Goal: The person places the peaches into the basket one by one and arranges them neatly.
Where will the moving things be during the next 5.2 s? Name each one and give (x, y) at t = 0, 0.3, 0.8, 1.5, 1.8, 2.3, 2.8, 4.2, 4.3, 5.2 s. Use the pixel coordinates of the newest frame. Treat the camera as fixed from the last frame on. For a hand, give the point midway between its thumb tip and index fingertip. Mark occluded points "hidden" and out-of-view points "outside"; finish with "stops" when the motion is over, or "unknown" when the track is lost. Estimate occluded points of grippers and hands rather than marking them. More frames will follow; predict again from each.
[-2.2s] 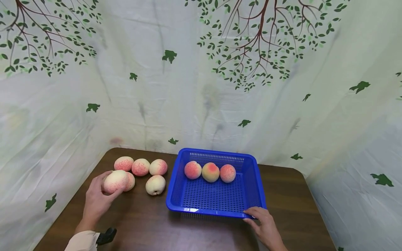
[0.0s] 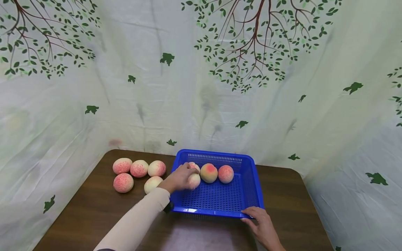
left hand: (191, 180) (192, 181) (189, 183) (189, 185) (188, 185) (185, 186) (186, 185) (150, 175) (150, 177) (154, 185)

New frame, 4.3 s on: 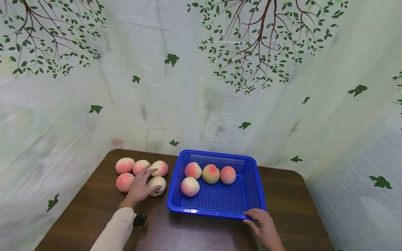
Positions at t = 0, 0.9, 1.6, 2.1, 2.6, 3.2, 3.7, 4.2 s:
pale cream peach: (156, 185) (158, 185) (157, 186) (152, 185) (152, 175) (173, 169) (197, 172) (209, 180)
left hand: (153, 177) (156, 184) (155, 186) (150, 186) (148, 174) (171, 170) (195, 175) (208, 180)

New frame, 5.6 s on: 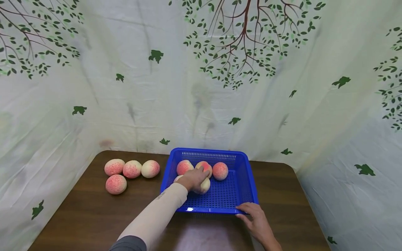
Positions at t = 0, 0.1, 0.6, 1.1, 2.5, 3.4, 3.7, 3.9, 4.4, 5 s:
left hand: (201, 184) (201, 184) (202, 184) (200, 186) (198, 189) (198, 189) (198, 189) (197, 190) (198, 186) (170, 163)

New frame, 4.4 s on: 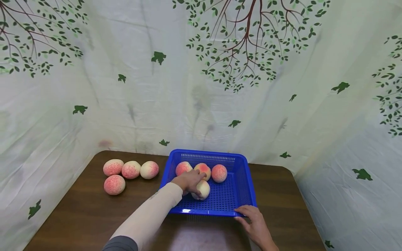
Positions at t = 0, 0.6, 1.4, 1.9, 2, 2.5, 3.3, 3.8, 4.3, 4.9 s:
speckled deep pink peach: (114, 185) (114, 185) (114, 185) (115, 184) (116, 185) (115, 184) (116, 185) (132, 177) (156, 171) (189, 167)
left hand: (198, 187) (171, 164) (112, 168) (110, 178) (111, 179) (111, 182) (112, 182) (130, 175) (155, 170) (188, 167)

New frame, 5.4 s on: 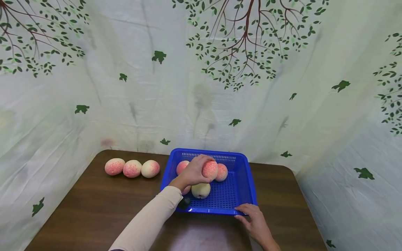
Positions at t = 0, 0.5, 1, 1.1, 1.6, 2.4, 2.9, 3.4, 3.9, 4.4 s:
speckled deep pink peach: (209, 170) (220, 173) (224, 181) (225, 182) (222, 188) (221, 190) (221, 190) (222, 191) stops
left hand: (207, 170) (218, 173) (223, 181) (224, 183) (221, 190) (221, 191) (220, 190) (220, 189) (220, 189) (210, 163)

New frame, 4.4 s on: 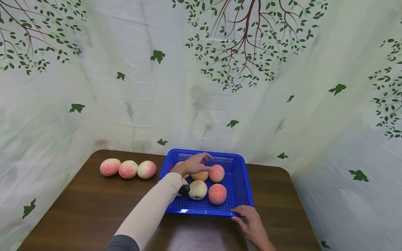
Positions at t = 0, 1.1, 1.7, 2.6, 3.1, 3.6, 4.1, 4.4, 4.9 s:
left hand: (207, 163) (137, 155) (140, 163) (144, 167) (146, 169) (147, 170) (146, 170) stops

